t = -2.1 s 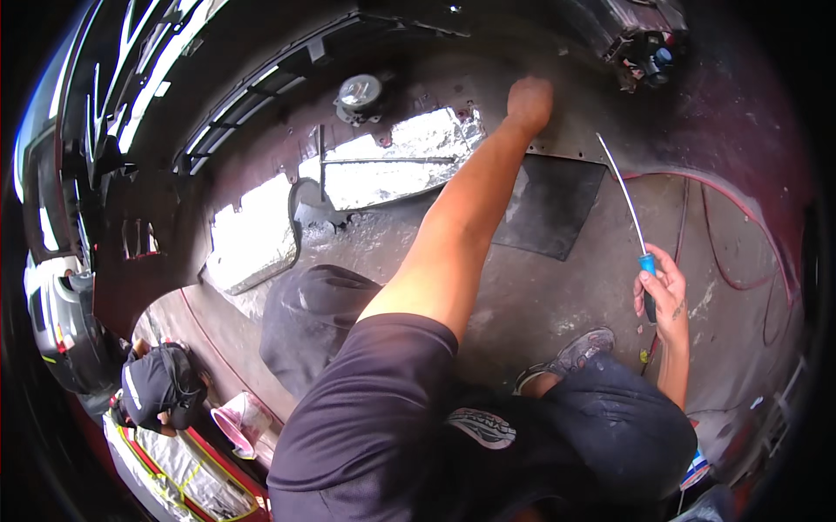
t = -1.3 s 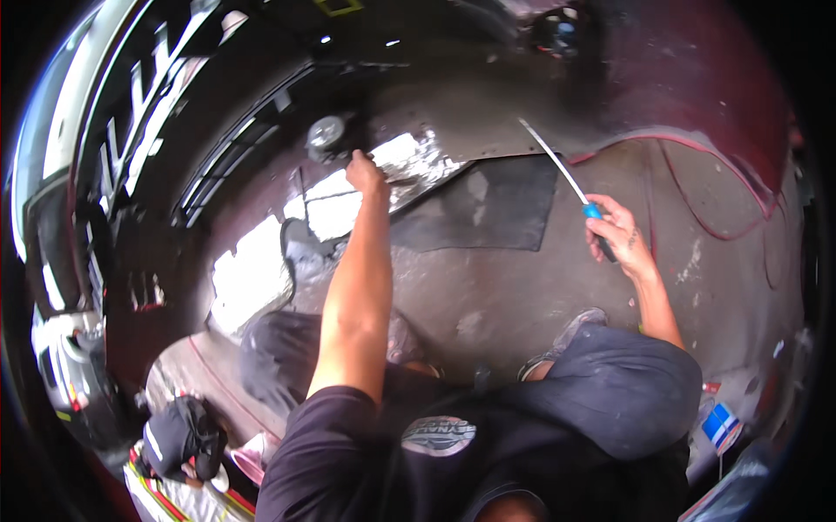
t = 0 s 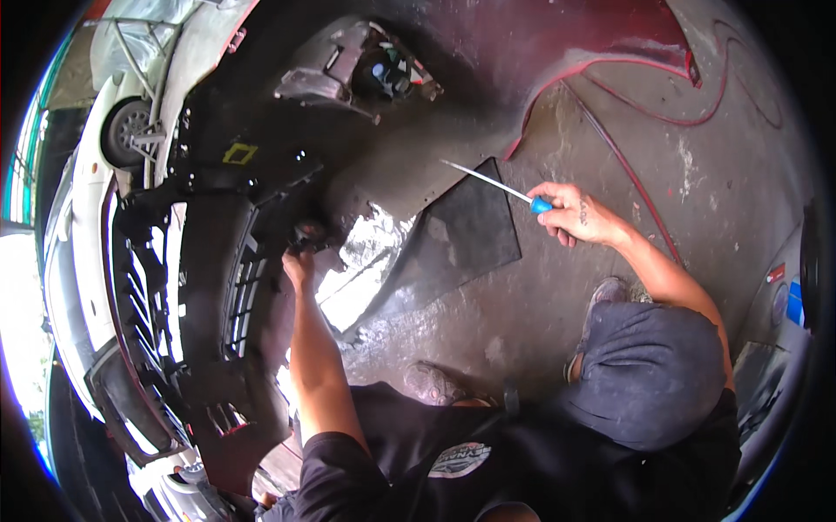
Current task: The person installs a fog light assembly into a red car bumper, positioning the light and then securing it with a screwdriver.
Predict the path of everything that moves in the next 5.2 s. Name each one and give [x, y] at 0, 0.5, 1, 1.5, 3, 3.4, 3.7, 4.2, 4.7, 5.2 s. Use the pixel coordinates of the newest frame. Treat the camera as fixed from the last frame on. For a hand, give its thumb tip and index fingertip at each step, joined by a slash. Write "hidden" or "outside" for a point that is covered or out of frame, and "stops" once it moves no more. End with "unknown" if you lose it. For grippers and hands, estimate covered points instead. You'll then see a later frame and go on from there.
round fog light assembly: [308, 236] [306, 246] [326, 343] [363, 362] outside outside outside outside outside [281, 469]
blue and black handled screwdriver: [530, 201] [543, 194] [478, 182] [518, 245] outside outside outside outside outside [277, 454]
left hand: [307, 243]/[300, 240] [287, 250]/[290, 248] [307, 372]/[306, 371] [351, 380]/[350, 376] outside outside outside outside outside [273, 474]/[279, 479]
right hand: [544, 218]/[532, 200] [551, 217]/[538, 195] [497, 178]/[475, 174] [515, 278]/[512, 265] outside outside outside outside outside [270, 475]/[273, 458]

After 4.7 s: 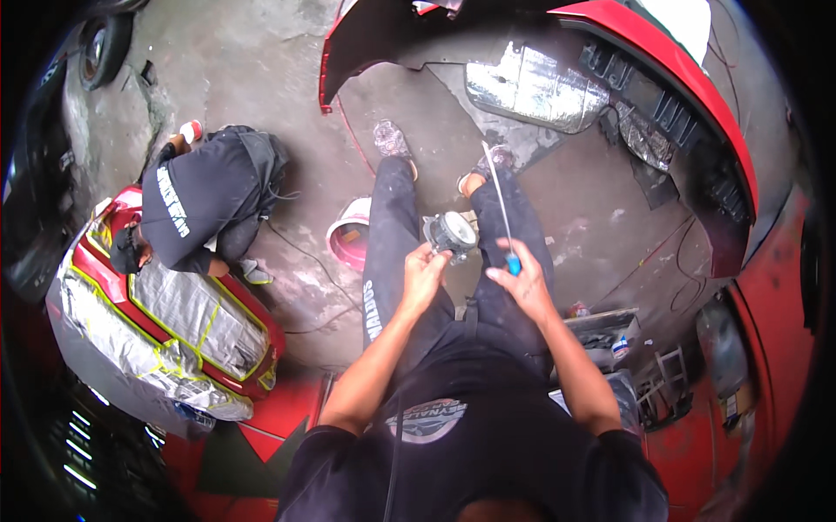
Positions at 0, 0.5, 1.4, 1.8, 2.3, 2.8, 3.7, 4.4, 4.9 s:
round fog light assembly: [451, 234] [491, 130] [527, 90] [532, 85] [491, 50] [479, 45] [456, 31] [435, 29] [430, 33]
blue and black handled screwdriver: [511, 251] [513, 120] [547, 98] [546, 95] [542, 84] [493, 81] hidden hidden hidden
left hand: [446, 253]/[451, 253] [491, 134]/[485, 142] [502, 67]/[508, 64] [518, 66]/[519, 61] [485, 41]/[491, 40] [457, 26]/[484, 37] [420, 22]/[457, 20] [400, 29]/[429, 20] [419, 37]/[429, 21]
right hand: [490, 274]/[500, 251] [501, 137]/[504, 119] [527, 93]/[543, 95] [525, 89]/[545, 92] [531, 84]/[536, 84] [496, 61]/[508, 33] [464, 44]/[469, 22] [459, 36]/[450, 17] [454, 37]/[448, 19]

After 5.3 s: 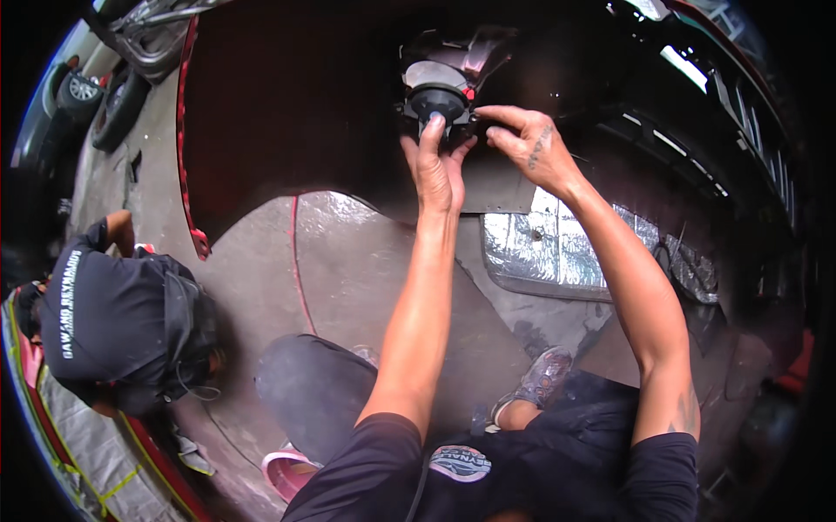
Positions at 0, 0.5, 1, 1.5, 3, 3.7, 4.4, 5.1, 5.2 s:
round fog light assembly: [438, 108] [428, 90] [435, 85] stops
left hand: [433, 117]/[429, 105] [413, 99]/[413, 100] [424, 92]/[427, 91] [432, 84]/[425, 86] [437, 78]/[421, 87] [435, 79]/[425, 88] [412, 87]/[408, 90] [411, 124]/[430, 123] [448, 139]/[456, 138]
right hand: [495, 131]/[481, 111] [496, 92]/[478, 52] [498, 87]/[476, 58] [496, 86]/[476, 60] [484, 87]/[479, 64] [536, 84]/[525, 61] [561, 197]/[566, 189] [523, 149]/[519, 148] [510, 152]/[508, 151]

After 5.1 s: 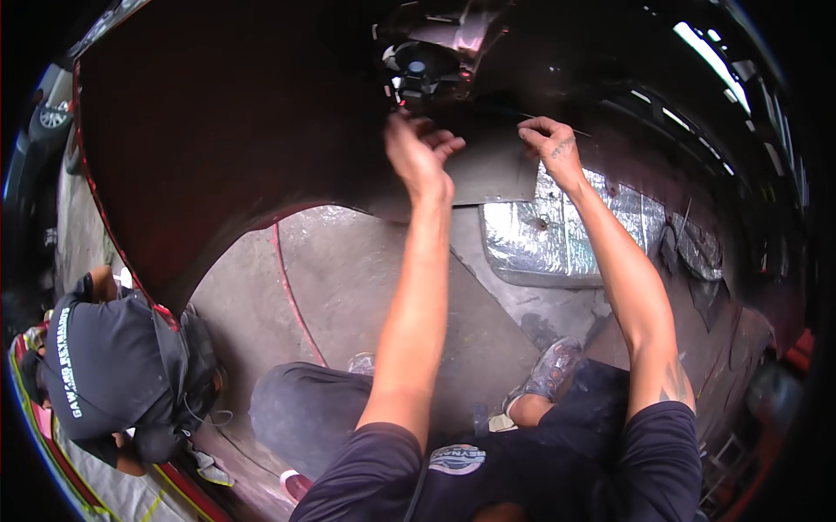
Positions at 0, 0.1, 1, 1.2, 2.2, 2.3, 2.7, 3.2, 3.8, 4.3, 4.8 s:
blue and black handled screwdriver: hidden hidden [526, 134] [532, 151] [539, 264] [538, 264] [515, 264] [449, 254] [387, 229] [381, 238] [385, 224]
small metal screw: [520, 127] [504, 131] [451, 159] [443, 153] [450, 132] [448, 131] [435, 135] [397, 100] [392, 86] hidden hidden
left hand: [396, 112]/[416, 109] [440, 126]/[447, 124] [449, 156]/[454, 149] [442, 154]/[446, 144] [437, 131]/[448, 129] [436, 130]/[446, 129] [426, 129]/[438, 130] [389, 105]/[398, 105] [397, 100]/[404, 86] [390, 118]/[402, 107] [380, 137]/[395, 123]
right hand: [523, 131]/[518, 130] [510, 136]/[506, 134] [514, 146]/[510, 121] [542, 164]/[533, 143] [557, 305]/[547, 298] [558, 304]/[547, 298] [541, 299]/[512, 295] [449, 283]/[447, 232] [377, 258]/[387, 207] [369, 264]/[384, 214] [371, 249]/[384, 202]

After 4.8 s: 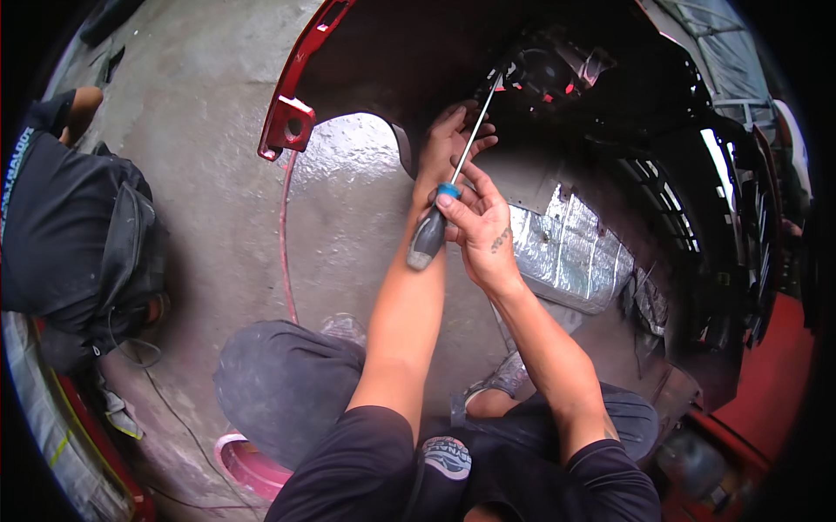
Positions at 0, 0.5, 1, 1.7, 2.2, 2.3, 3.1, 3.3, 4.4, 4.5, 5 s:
blue and black handled screwdriver: [453, 180] [447, 182] [441, 174] [437, 172] [418, 166] [422, 163] [423, 158] [424, 157] [421, 152] [419, 152] [410, 163]
left hand: [458, 108]/[471, 103] [451, 109]/[471, 107] [456, 116]/[468, 111] [458, 104]/[473, 89] [421, 190]/[428, 186] [408, 214]/[409, 213] [415, 190]/[414, 199] [416, 187]/[417, 197] [404, 173]/[415, 194] [402, 173]/[414, 194] [394, 186]/[408, 201]
right hand: [440, 197]/[451, 162] [436, 198]/[447, 162] [428, 190]/[442, 153] [425, 187]/[438, 152] [410, 174]/[422, 145] [410, 171]/[423, 144] [499, 101]/[499, 90] [500, 91]/[500, 82] [516, 74]/[504, 59] [516, 73]/[503, 59] [506, 68]/[507, 68]

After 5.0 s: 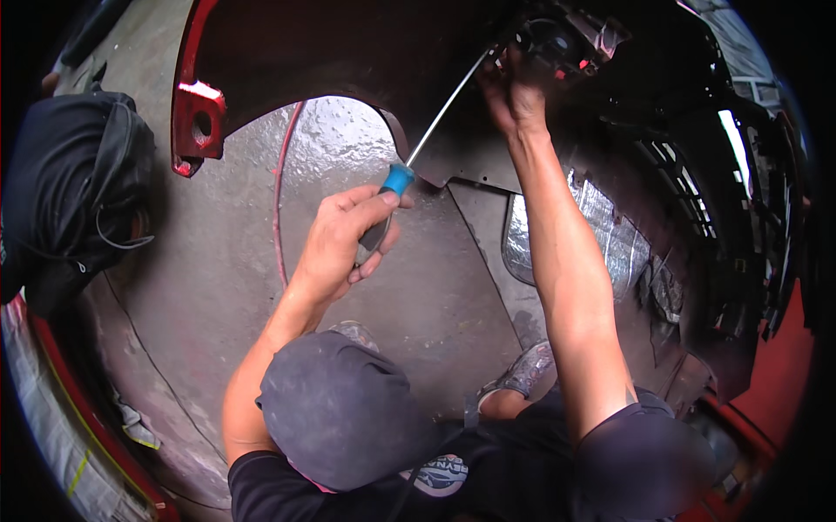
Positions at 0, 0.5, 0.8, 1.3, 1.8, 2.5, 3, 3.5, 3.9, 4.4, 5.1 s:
blue and black handled screwdriver: [406, 164] [412, 160] [414, 158] [410, 152] [397, 139] [398, 133] [403, 132] [410, 135] [409, 137] stops
left hand: [389, 194]/[407, 207] [392, 190]/[410, 202] [396, 187]/[413, 198] [394, 187]/[402, 197] [383, 180]/[374, 158] [375, 178]/[376, 138] [373, 180]/[390, 152] [376, 171]/[396, 133] [387, 180]/[396, 140] [404, 177]/[399, 131] [382, 182]/[401, 138]
right hand: [512, 48]/[512, 48] [520, 49]/[508, 42] [524, 52]/[510, 42] [512, 48]/[513, 50] [525, 55]/[510, 42] [522, 53]/[507, 45] [524, 57]/[507, 44] [520, 60]/[502, 45] stops

